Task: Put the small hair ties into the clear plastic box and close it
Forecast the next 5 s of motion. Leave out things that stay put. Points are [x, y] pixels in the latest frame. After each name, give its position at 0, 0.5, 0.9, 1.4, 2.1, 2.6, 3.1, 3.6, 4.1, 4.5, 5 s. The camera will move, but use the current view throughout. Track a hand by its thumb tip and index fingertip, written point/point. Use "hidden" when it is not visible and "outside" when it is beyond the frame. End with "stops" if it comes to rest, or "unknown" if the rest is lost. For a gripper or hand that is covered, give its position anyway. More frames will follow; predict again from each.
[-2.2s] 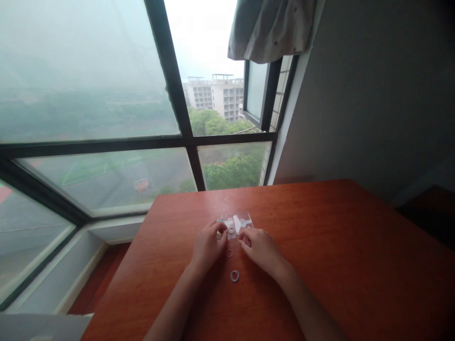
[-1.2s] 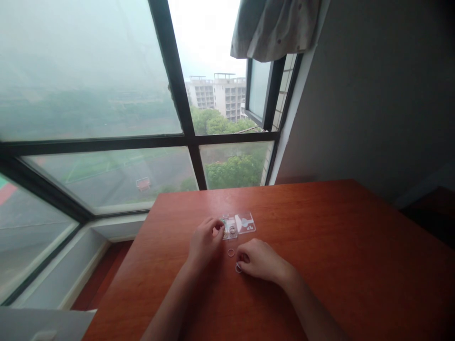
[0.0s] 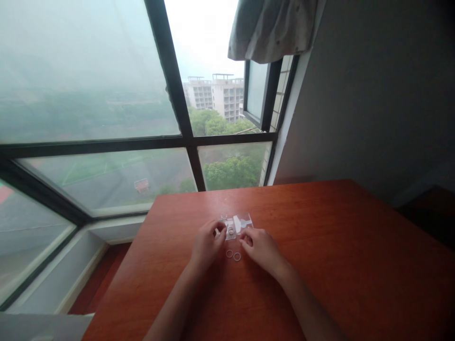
small pale hair tie: [237, 257] [237, 257] [237, 257] [237, 256] [236, 236] hidden hidden hidden hidden hidden hidden
small pink hair tie: [229, 254] [229, 254] [229, 254] [229, 254] [229, 254] [229, 254] [230, 251] [233, 238] [236, 235] hidden hidden
left hand: [224, 230]/[225, 233] [225, 223]/[226, 226] [222, 223]/[224, 225] [223, 235]/[224, 237] [234, 238]/[235, 242] [222, 221]/[223, 224] [222, 220]/[223, 221] [228, 233]/[229, 236] [232, 239]/[234, 242] [223, 222]/[224, 225] [221, 218]/[220, 213]
right hand: [243, 241]/[240, 242] [240, 252]/[240, 254] [243, 252]/[241, 255] [241, 253]/[240, 256] [240, 237]/[240, 239] [235, 248]/[234, 250] [233, 251]/[231, 251] [238, 239]/[236, 241] [239, 236]/[238, 238] [245, 232]/[243, 234] [249, 230]/[246, 230]

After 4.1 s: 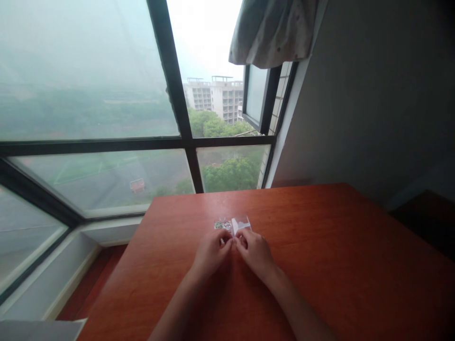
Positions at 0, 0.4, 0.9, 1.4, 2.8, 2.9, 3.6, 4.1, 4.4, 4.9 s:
clear plastic box with hinged lid: [230, 225] [230, 225] [232, 231] [231, 230] [233, 238] [232, 238] [232, 240] stops
left hand: [230, 242]/[232, 245] [221, 225]/[222, 228] [220, 221]/[218, 215] [224, 241]/[222, 221] [229, 251]/[225, 227] [230, 251]/[226, 227] [232, 255]/[229, 227] [232, 260]/[230, 227] [231, 261]/[230, 228] [231, 260]/[231, 231]
right hand: [237, 240]/[237, 241] [243, 235]/[241, 237] [247, 233]/[244, 233] [251, 230]/[251, 230] [258, 234]/[253, 228] [256, 233]/[252, 224] [237, 250]/[231, 234] [236, 256]/[228, 243] stops

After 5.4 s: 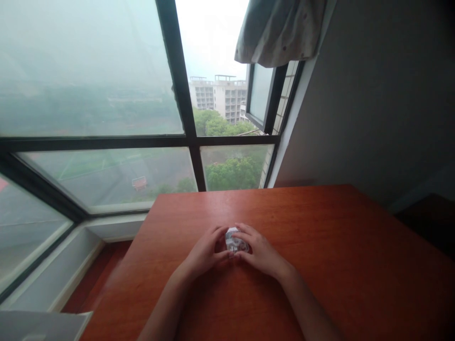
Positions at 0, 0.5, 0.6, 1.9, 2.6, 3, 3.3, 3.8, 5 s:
clear plastic box with hinged lid: [237, 242] [233, 244] [233, 243] [293, 225] [300, 229] stops
left hand: [233, 253]/[234, 231] [232, 245]/[234, 233] [232, 244]/[235, 234] [232, 241]/[233, 239] [235, 244]/[240, 241] stops
right hand: [239, 254]/[231, 236] [236, 259]/[229, 232] [237, 258]/[230, 232] [286, 222]/[286, 211] [237, 238]/[235, 247] stops

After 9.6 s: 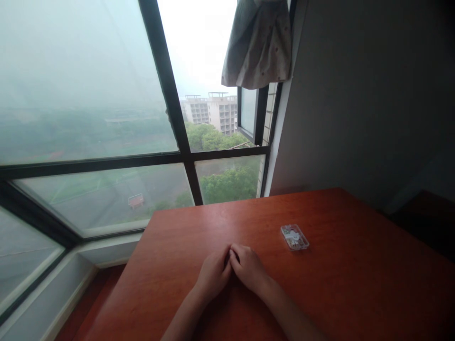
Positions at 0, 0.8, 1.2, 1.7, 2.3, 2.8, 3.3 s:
right hand: [232, 253]/[230, 259] [232, 255]/[227, 259] [232, 256]/[226, 260] [232, 256]/[226, 260] [232, 257]/[226, 261] [231, 260]/[226, 261] [283, 233]/[284, 220]

